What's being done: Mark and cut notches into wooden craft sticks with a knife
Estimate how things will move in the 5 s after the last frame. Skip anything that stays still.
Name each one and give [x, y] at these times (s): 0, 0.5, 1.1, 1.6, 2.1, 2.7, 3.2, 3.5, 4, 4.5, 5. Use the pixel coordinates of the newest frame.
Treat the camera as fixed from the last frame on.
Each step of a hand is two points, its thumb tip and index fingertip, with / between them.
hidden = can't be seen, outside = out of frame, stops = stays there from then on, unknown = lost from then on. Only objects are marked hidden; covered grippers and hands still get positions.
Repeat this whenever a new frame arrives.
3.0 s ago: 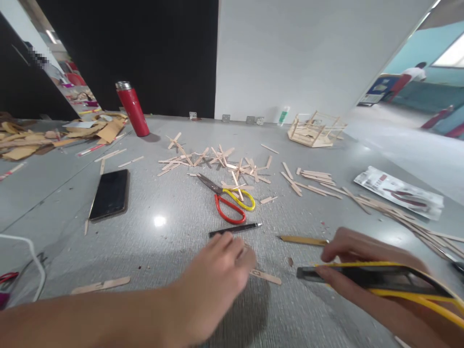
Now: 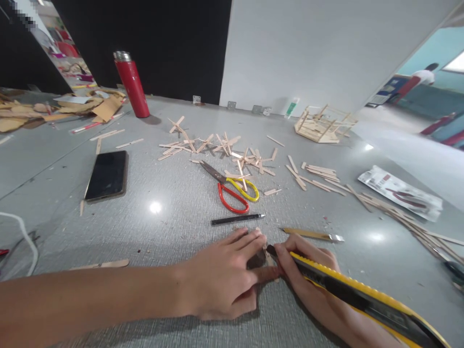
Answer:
wooden craft stick: [269, 258] [269, 259] [268, 258] [268, 257] [263, 258] [264, 258] [264, 258] [261, 253] [261, 252] [262, 254] [264, 255]
large yellow and black utility knife: [348, 291] [345, 296] [354, 295] [340, 295] [357, 267] [347, 249] stops
slim gold craft knife: [312, 234] [312, 234] [312, 234] [312, 234] [312, 234] [309, 244] [298, 220] [312, 217] [325, 254] [337, 285] [324, 270]
left hand: [260, 295]/[285, 269] [261, 297]/[279, 269] [261, 297]/[280, 268] [259, 294]/[280, 273] [257, 298]/[273, 271] [257, 294]/[275, 271] [257, 294]/[276, 270] [256, 290]/[271, 264] [257, 289]/[271, 262] [259, 292]/[276, 265] [259, 292]/[278, 263]
right hand: [278, 247]/[288, 268] [274, 246]/[292, 273] [281, 249]/[293, 275] [284, 247]/[283, 241] [384, 239]/[349, 224] [311, 236]/[312, 249] [301, 228]/[292, 231] [311, 242]/[301, 225] [295, 236]/[282, 240] [272, 251]/[276, 268] [267, 237]/[286, 265]

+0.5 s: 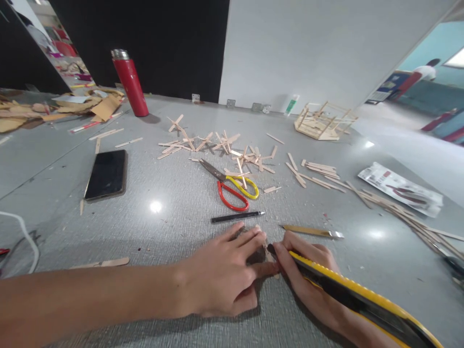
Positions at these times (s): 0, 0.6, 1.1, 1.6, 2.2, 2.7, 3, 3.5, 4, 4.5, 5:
wooden craft stick: [269, 256] [269, 255] [269, 254] [264, 255] [264, 255] stops
large yellow and black utility knife: [344, 290] [354, 289] [339, 289] [356, 263] [347, 246] stops
slim gold craft knife: [312, 231] [312, 231] [312, 231] [312, 231] [309, 240] [298, 216] [312, 213] [325, 249] [337, 280] [324, 265] [324, 281]
left hand: [262, 294]/[279, 266] [262, 293]/[280, 264] [260, 291]/[281, 269] [258, 294]/[273, 267] [257, 291]/[275, 268] [257, 290]/[276, 267] [256, 286]/[271, 261] [258, 286]/[271, 259] [259, 289]/[276, 261] [259, 289]/[278, 260] [261, 289]/[273, 257]
right hand: [274, 242]/[292, 269] [281, 245]/[294, 271] [284, 243]/[284, 238] [384, 235]/[350, 221] [312, 233]/[312, 246] [301, 225]/[292, 227] [311, 238]/[301, 221] [295, 232]/[282, 237] [272, 248]/[276, 264] [267, 234]/[286, 261] [269, 240]/[289, 266]

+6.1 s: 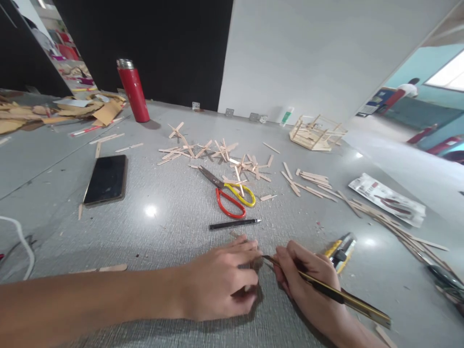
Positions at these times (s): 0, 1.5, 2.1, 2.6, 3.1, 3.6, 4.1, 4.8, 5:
wooden craft stick: [260, 259] [256, 261] [258, 264] [253, 264] [255, 245] [335, 275] [316, 292] [312, 294] [306, 290]
slim gold craft knife: [325, 289] [316, 301] [313, 305] [324, 295] [284, 275] [276, 260] stops
left hand: [257, 294]/[253, 290] [241, 293]/[241, 288] [239, 287]/[246, 278] [234, 275]/[239, 280] [238, 250]/[243, 261] unknown
right hand: [273, 247]/[284, 279] [262, 252]/[270, 284] [258, 254]/[272, 285] [270, 247]/[275, 279] [279, 245]/[263, 236] unknown

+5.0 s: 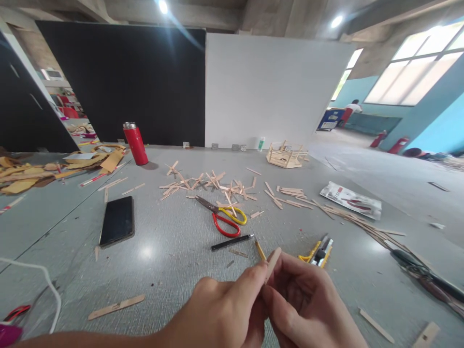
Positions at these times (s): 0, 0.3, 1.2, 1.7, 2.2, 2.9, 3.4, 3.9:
wooden craft stick: [271, 266] [255, 241] [261, 230] [230, 254] stops
large yellow and black utility knife: [320, 252] [320, 252] [291, 218] [274, 255] [268, 278] [268, 280] [266, 283] [265, 285]
left hand: [260, 304]/[276, 260] [251, 262]/[264, 246] [263, 245]/[261, 233] [229, 257]/[222, 260] [228, 259]/[221, 265] stops
right hand: [245, 295]/[258, 295] [257, 245]/[255, 260] [285, 221]/[287, 217] [277, 266]/[262, 244] [276, 282]/[255, 258] [275, 287]/[255, 260] unknown

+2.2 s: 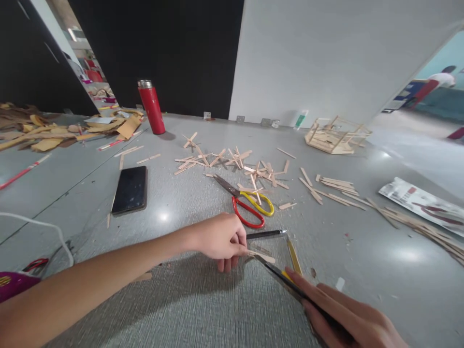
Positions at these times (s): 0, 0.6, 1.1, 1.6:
large yellow and black utility knife: [301, 293] [299, 295] [297, 298] [295, 301]

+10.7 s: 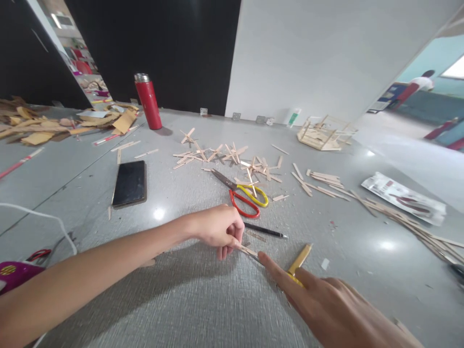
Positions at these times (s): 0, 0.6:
right hand: [317, 292]/[262, 252] [310, 284]/[266, 254]

